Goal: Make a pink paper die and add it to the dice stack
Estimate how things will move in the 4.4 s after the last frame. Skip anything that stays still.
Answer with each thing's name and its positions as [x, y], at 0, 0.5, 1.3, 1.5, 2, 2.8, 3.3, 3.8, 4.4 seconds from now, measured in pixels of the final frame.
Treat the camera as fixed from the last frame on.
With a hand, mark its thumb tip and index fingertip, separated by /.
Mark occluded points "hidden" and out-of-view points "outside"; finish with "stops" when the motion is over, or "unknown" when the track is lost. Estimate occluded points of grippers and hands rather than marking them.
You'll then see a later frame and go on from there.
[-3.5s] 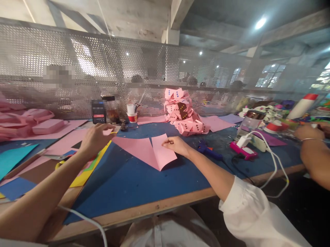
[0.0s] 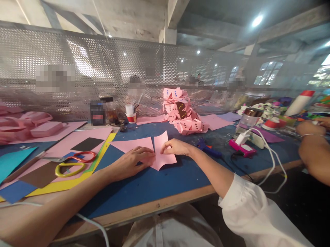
left hand: [151, 163]/[158, 157] [151, 163]/[158, 160] [150, 163]/[158, 161] [151, 164]/[158, 162] [151, 163]/[158, 162] [151, 163]/[158, 165] [149, 164]/[158, 167] stops
right hand: [165, 153]/[160, 154] [163, 152]/[160, 152] [165, 154]/[161, 154] [164, 154]/[160, 154] [166, 156]/[161, 157] [166, 158]/[161, 158] [165, 158]/[162, 158] [167, 160]/[163, 159] [168, 161]/[163, 159]

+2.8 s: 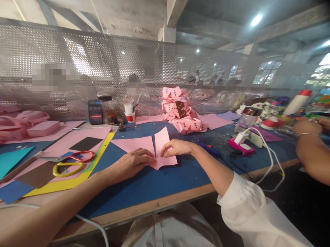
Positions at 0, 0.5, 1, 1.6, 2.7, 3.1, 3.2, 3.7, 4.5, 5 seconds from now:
pink rectangular paper strip: [164, 148] [164, 148] [165, 148] [165, 148] [166, 148] [166, 148] [166, 149] [167, 149] [162, 145] [157, 120]
left hand: [150, 162]/[158, 165] [149, 163]/[157, 166] [147, 164]/[157, 166] [146, 167]/[158, 168] [147, 169]/[157, 169] [147, 170]/[158, 169] [147, 170]/[158, 169] [147, 170]/[158, 169] [144, 171]/[157, 170] [142, 172]/[156, 171]
right hand: [165, 157]/[160, 157] [165, 157]/[161, 157] [167, 159]/[162, 158] [167, 160]/[162, 158] [171, 163]/[166, 161] [170, 162]/[165, 161] [170, 162]/[165, 161] [171, 162]/[167, 161] [168, 153]/[165, 154] [159, 128]/[155, 126]

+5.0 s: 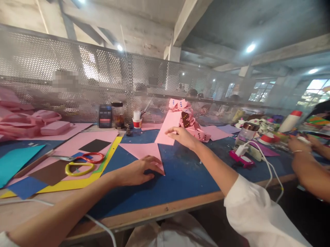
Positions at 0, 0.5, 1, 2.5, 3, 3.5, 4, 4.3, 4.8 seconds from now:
pink folded paper triangle: [147, 152] [143, 152] [142, 150] [152, 152] [159, 149] [157, 148] stops
pink rectangular paper strip: [169, 128] hidden hidden [159, 126] stops
left hand: [151, 176]/[165, 176] [150, 178]/[165, 177] [150, 177]/[164, 175] [150, 156]/[157, 151] [143, 139]/[137, 134] [140, 139]/[134, 140] [138, 135]/[134, 138] stops

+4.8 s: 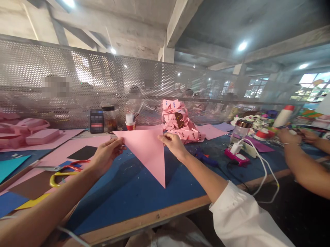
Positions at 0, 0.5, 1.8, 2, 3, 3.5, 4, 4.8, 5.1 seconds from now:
left hand: [126, 139]/[124, 141] [126, 139]/[125, 141] [126, 143]/[123, 141] [128, 154]/[128, 150] [150, 158]/[153, 157] [153, 158]/[153, 158] [152, 158]/[153, 158] [148, 159]/[152, 157] [147, 159]/[152, 157]
right hand: [159, 137]/[162, 143] [158, 136]/[163, 142] [162, 152]/[161, 147] [163, 151]/[162, 142] [154, 159]/[155, 157] [155, 159]/[154, 156] [155, 160]/[155, 157] [161, 160]/[156, 157] [165, 159]/[158, 157]

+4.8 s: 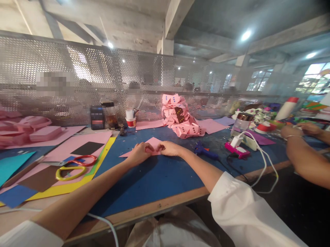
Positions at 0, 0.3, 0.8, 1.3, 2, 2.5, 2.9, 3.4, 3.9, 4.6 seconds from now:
left hand: [148, 153]/[153, 151] [148, 154]/[153, 151] [144, 154]/[150, 151] [141, 154]/[147, 152] [139, 154]/[144, 152] [134, 155]/[138, 153] [132, 155]/[137, 153] [132, 155]/[136, 154] [129, 156]/[134, 154] [124, 157]/[131, 155]
right hand: [161, 154]/[157, 152] [165, 153]/[158, 151] [168, 153]/[160, 151] [170, 153]/[163, 150] [172, 153]/[164, 150] [172, 153]/[165, 150] [174, 153]/[166, 150] [176, 153]/[170, 149] [178, 153]/[170, 149] [180, 152]/[171, 149]

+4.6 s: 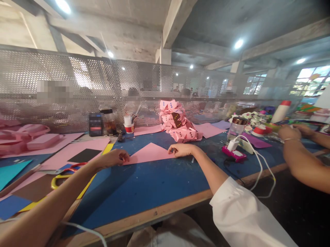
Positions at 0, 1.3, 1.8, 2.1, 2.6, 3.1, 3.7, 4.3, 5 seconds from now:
left hand: [121, 163]/[128, 161] [116, 164]/[124, 163] [144, 160]/[144, 160] [146, 159]/[146, 159] [148, 158]/[146, 158] [150, 158]/[146, 158] [147, 158]/[144, 157] [141, 160]/[143, 157] [135, 161]/[139, 158]
right hand: [177, 157]/[169, 155] [184, 155]/[170, 155] [162, 159]/[159, 157] [156, 158]/[158, 157] [155, 159]/[157, 157] [155, 159]/[157, 157] [158, 159]/[157, 157] [163, 159]/[160, 158] [171, 158]/[165, 157]

